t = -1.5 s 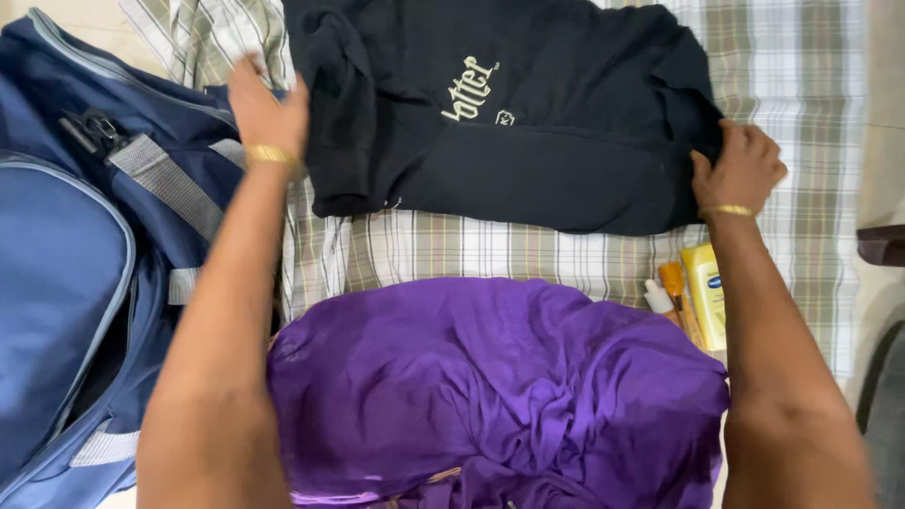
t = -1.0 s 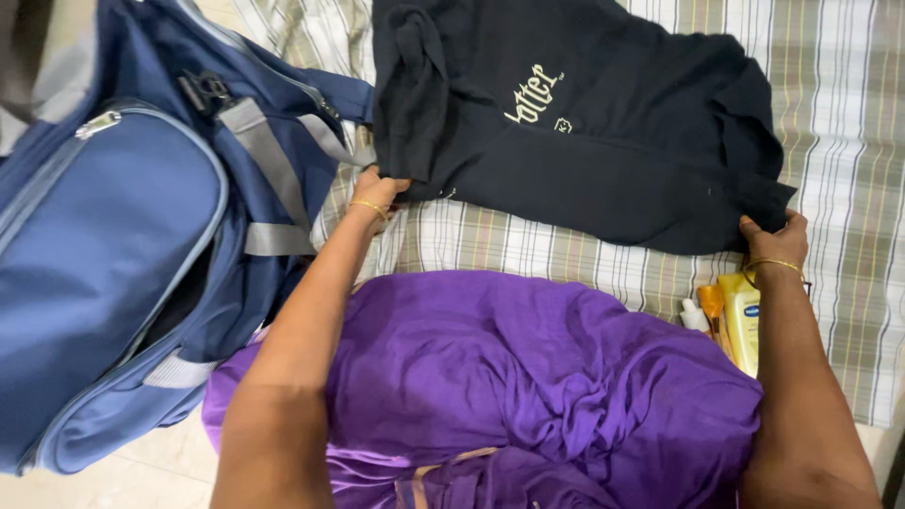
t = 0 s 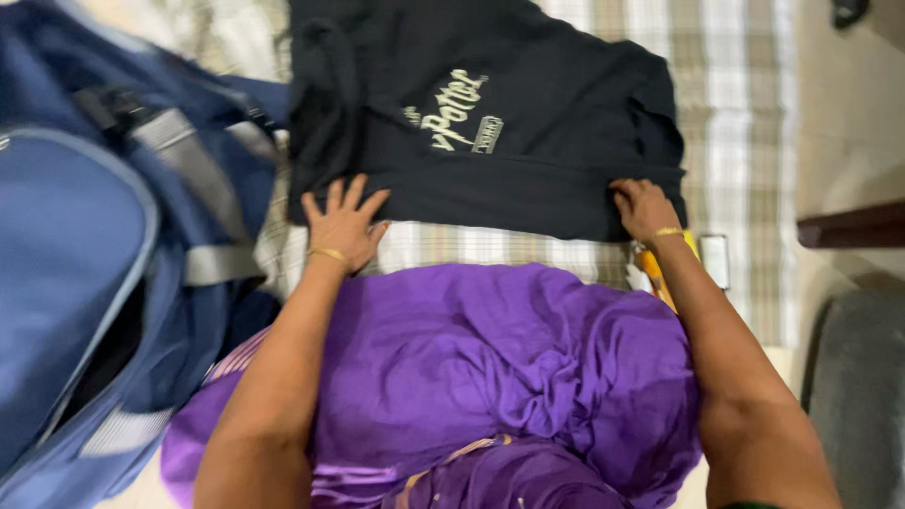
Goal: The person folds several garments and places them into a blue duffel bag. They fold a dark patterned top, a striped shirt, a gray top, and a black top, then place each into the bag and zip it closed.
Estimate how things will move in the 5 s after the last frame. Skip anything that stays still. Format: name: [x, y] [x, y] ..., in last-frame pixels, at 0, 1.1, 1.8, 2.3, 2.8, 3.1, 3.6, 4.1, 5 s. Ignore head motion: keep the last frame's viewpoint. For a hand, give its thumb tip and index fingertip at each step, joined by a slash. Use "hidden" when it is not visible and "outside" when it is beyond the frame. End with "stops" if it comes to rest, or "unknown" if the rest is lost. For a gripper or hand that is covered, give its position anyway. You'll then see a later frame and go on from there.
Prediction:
black Harry Potter hoodie: [481, 124] [480, 126] [487, 118] [478, 123] [470, 128] [485, 126] [475, 118] [485, 144] [492, 151]
left hand: [388, 225]/[383, 191] [356, 227]/[370, 196] [353, 222]/[364, 191] [363, 222]/[372, 196] [357, 222]/[372, 192] [354, 226]/[374, 187] [359, 212]/[369, 179] [419, 199]/[427, 195] [371, 196]/[379, 181]
right hand: [616, 199]/[614, 187] [692, 118]/[724, 83] [316, 85]/[286, 27] [460, 151]/[477, 123] [466, 107]/[469, 89] [453, 135]/[475, 147] [530, 179]/[521, 111] [452, 319]/[430, 304] [563, 233]/[563, 223]

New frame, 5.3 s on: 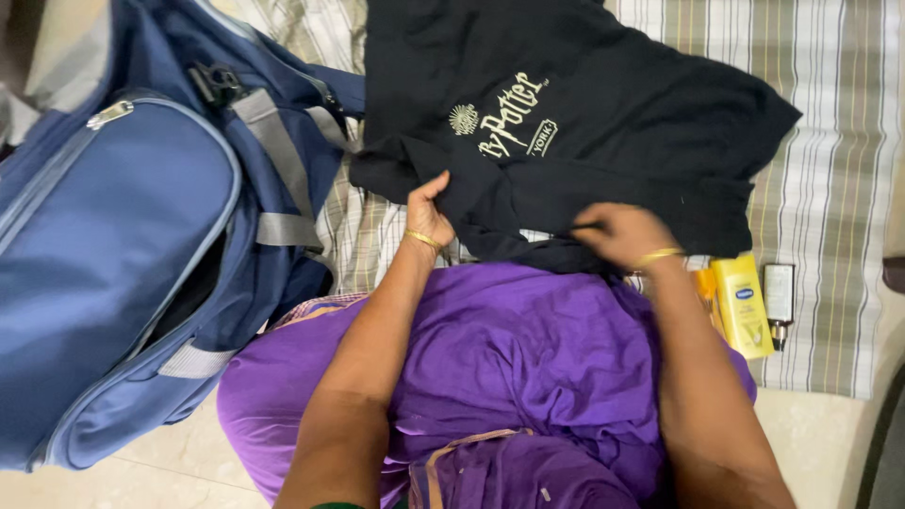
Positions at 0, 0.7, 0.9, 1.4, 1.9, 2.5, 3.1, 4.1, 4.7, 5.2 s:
black Harry Potter hoodie: [559, 127] [551, 118] [554, 113] [544, 118] [575, 133] [552, 130] [557, 158] [552, 137] [534, 134] [559, 135]
left hand: [444, 174]/[459, 165] [392, 135]/[410, 131] [385, 148]/[398, 143] [414, 192]/[406, 183] [399, 179]/[347, 163] [389, 179]/[380, 164] [490, 338]/[480, 313] [498, 82]/[504, 68] [490, 12]/outside [429, 27]/outside
right hand: [581, 233]/[586, 216] [666, 201]/[668, 166] [718, 181]/[711, 158] [674, 185]/[690, 164] [583, 235]/[595, 188] [581, 221]/[578, 206] [540, 319]/[544, 277] [679, 139]/[699, 113] [728, 103]/[746, 57] [785, 141]/[786, 126]

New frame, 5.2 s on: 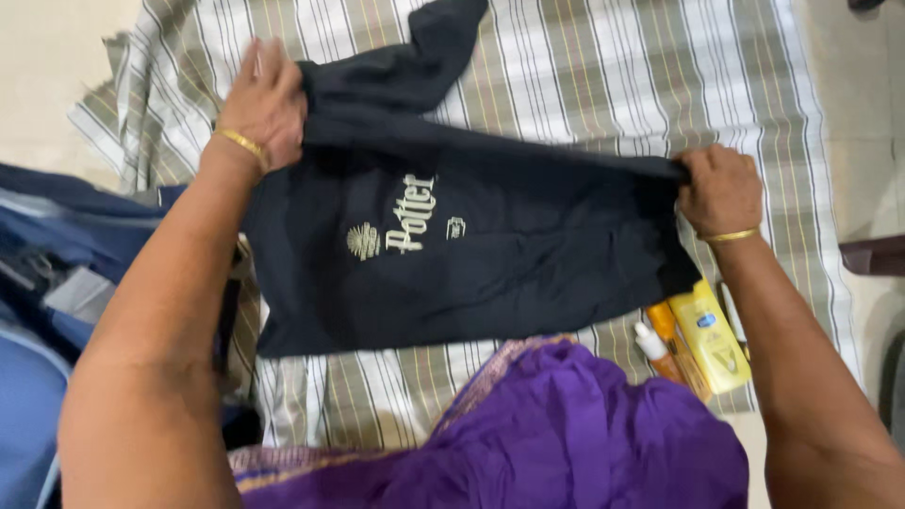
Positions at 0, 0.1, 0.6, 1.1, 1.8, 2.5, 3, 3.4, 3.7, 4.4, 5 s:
black Harry Potter hoodie: [460, 219] [452, 230] [443, 239] [450, 247] [443, 245] [445, 251] [457, 263] [464, 298] [467, 289] [462, 302] [458, 253]
left hand: [295, 138]/[296, 106] [287, 168]/[300, 137] [288, 238]/[288, 217] [376, 298]/[370, 254] [377, 294]/[353, 248] [397, 286]/[394, 266] [376, 293]/[349, 283] [488, 379]/[488, 333] [510, 368]/[489, 318] [384, 296]/[433, 287] [309, 247]/[335, 215]
right hand: [687, 178]/[683, 165] [680, 193]/[672, 182] [656, 233]/[645, 221] [568, 216]/[561, 195] [392, 94]/[385, 95] [543, 236]/[535, 214] [529, 315]/[521, 313] [515, 357]/[509, 357] [525, 326]/[526, 305] [665, 386]/[637, 307] [682, 281]/[652, 232]

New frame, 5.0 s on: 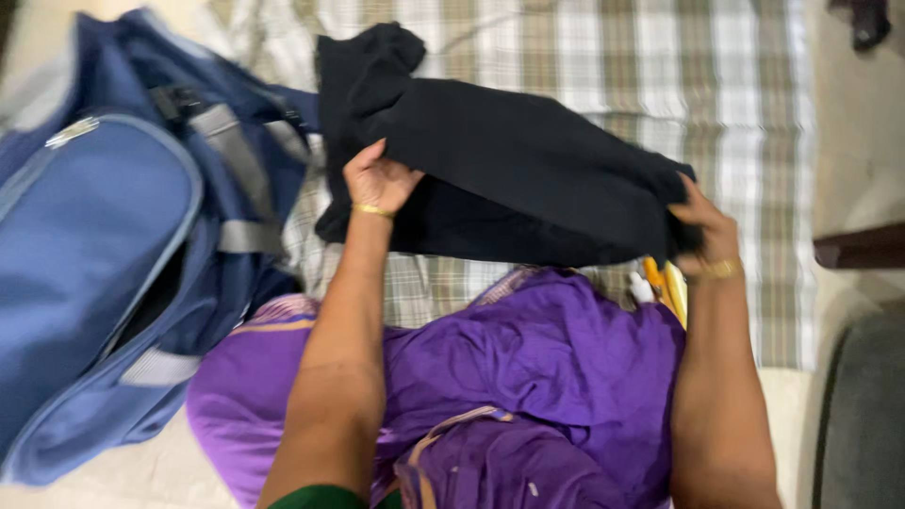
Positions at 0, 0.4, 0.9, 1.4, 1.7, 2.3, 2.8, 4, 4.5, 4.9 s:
black Harry Potter hoodie: [495, 167] [493, 179] [497, 175] [502, 186] [493, 189] [500, 191] [483, 171] [481, 185] [491, 184] [477, 179]
left hand: [374, 145]/[398, 128] [382, 150]/[389, 147] [474, 170]/[454, 175] [563, 161]/[567, 118] [564, 95]/[570, 72] [558, 75]/[562, 61] [605, 204]/[606, 155] [313, 94]/[296, 63] [401, 167]/[407, 129] [466, 184]/[457, 152]
right hand: [674, 215]/[656, 177] [653, 200]/[657, 181] [688, 121]/[691, 103] [685, 128]/[686, 101] [610, 158]/[606, 153] [572, 220]/[569, 215] [636, 160]/[637, 147] [554, 239]/[560, 185] [579, 214]/[589, 180] [671, 188]/[729, 178]

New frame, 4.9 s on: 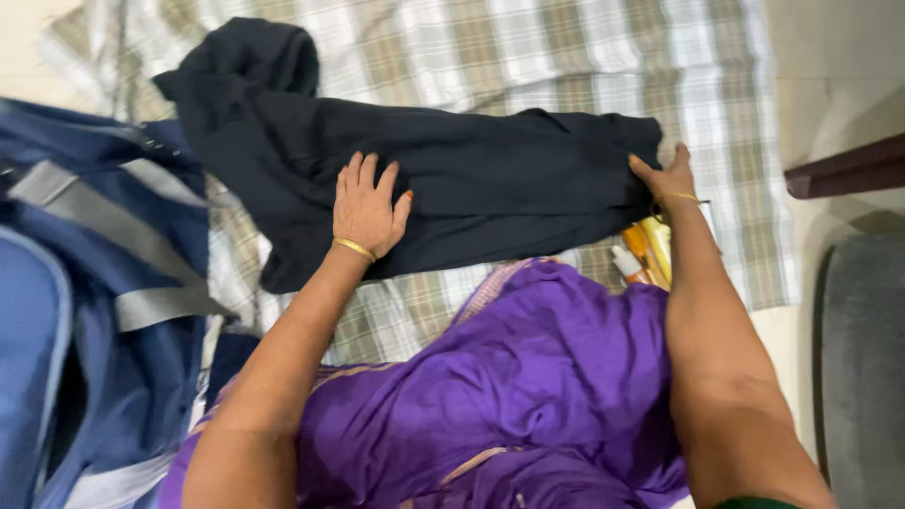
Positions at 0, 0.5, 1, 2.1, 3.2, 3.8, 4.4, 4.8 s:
black Harry Potter hoodie: [424, 184] [423, 182] [521, 167] [501, 178] [473, 197] [474, 185] [474, 166] [463, 162]
left hand: [411, 197]/[395, 161] [427, 206]/[408, 161] [435, 207]/[419, 178] [274, 107]/[288, 104] [304, 201]/[286, 162] [356, 218]/[341, 180] [432, 185]/[420, 164] [447, 183]/[438, 142]
right hand: [630, 161]/[688, 142] [616, 178]/[619, 158] [698, 177]/[719, 157] [695, 175]/[725, 172] [420, 248]/[412, 195] [418, 243]/[424, 179] [573, 123]/[577, 111] [642, 136]/[675, 132]

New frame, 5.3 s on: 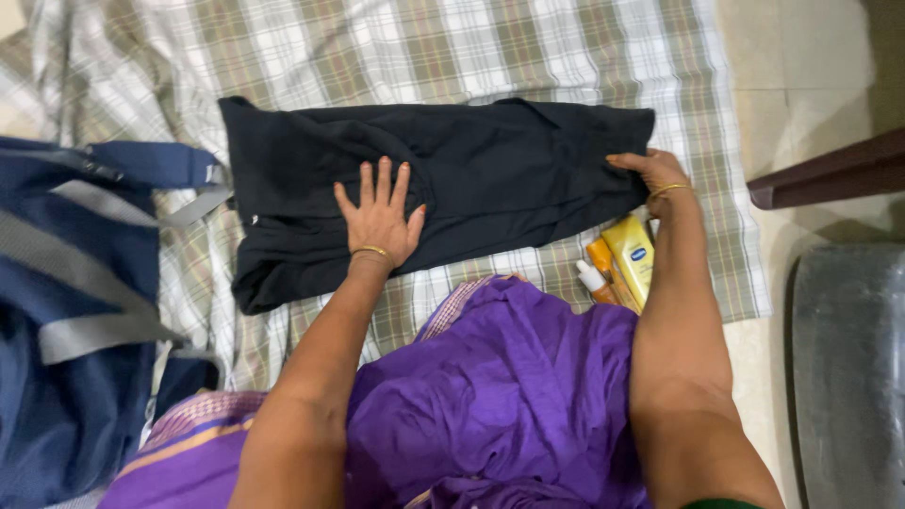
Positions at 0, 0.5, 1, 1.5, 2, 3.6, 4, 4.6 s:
black Harry Potter hoodie: [438, 184] [433, 179] [356, 188] [347, 189] [342, 205] [357, 187] stops
blue duffel bag: [71, 318] [71, 318] [71, 318] [71, 318] [71, 318] outside outside outside
left hand: [421, 210]/[403, 165] [421, 214]/[409, 179] [224, 156]/[253, 144] [227, 196]/[199, 171] [314, 207]/[288, 165] outside outside outside
right hand: [613, 159]/[615, 154] [520, 148]/[524, 128] [237, 216]/[252, 178] [340, 211]/[338, 169] [336, 208]/[339, 165] [230, 345]/[202, 332] [60, 479]/outside [124, 449]/[104, 438]

